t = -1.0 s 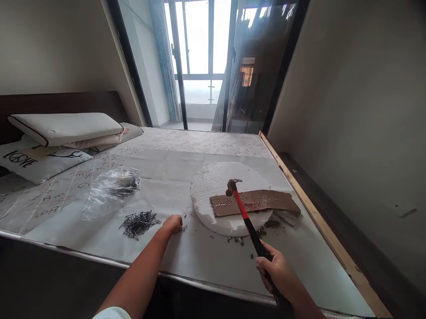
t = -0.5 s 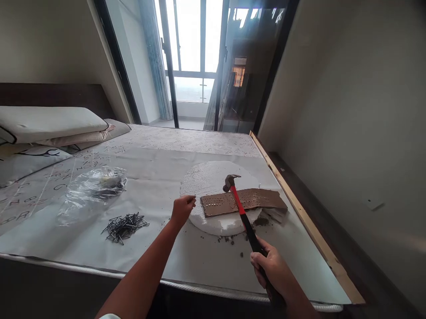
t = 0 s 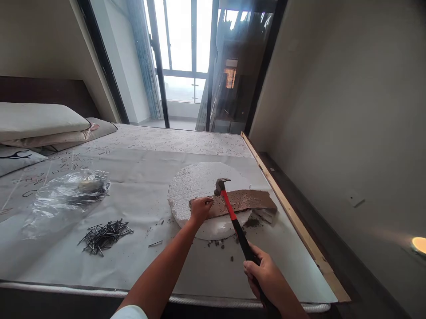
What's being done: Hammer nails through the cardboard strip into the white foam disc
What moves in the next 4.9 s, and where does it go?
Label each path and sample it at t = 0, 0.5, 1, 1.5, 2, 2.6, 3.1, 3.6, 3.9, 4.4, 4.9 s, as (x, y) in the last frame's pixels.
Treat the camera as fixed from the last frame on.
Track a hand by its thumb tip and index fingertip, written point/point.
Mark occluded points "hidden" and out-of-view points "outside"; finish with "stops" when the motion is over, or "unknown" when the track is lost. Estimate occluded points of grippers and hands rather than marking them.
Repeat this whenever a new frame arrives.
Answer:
claw hammer with red and black handle: (238, 230) (238, 230) (239, 230) (234, 233) (240, 230) (231, 236) (237, 236) (235, 235) (241, 233) stops
thin metal nail: (155, 244) (155, 244) (155, 244) (155, 244) (155, 244) (155, 244) (155, 244) (155, 249) (189, 219) (215, 201) (216, 201)
left hand: (213, 201)/(215, 202) (213, 202)/(216, 203) (213, 203)/(215, 204) (213, 204)/(215, 205) (213, 205)/(215, 206) (195, 197)/(200, 193) (158, 229)/(160, 231) (158, 244)/(156, 245) (188, 221)/(191, 219) (216, 200)/(218, 202) (215, 201)/(218, 202)
right hand: (244, 262)/(237, 242) (246, 266)/(239, 243) (246, 270)/(241, 247) (243, 275)/(238, 250) (244, 274)/(239, 250) (242, 278)/(235, 253) (244, 276)/(237, 253) (241, 269)/(233, 245) (245, 265)/(238, 242) stops

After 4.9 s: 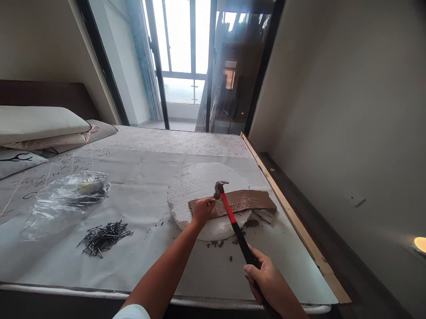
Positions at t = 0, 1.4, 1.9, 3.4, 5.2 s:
claw hammer with red and black handle: (238, 231) (240, 230) (233, 234) (231, 241) (200, 269)
left hand: (214, 202)/(217, 203) (213, 204)/(216, 206) (212, 206)/(215, 208) (173, 207)/(179, 205) (204, 227)/(210, 226)
right hand: (245, 266)/(237, 244) (246, 272)/(242, 250) (242, 276)/(237, 252) (240, 284)/(234, 256) (222, 229)/(220, 229)

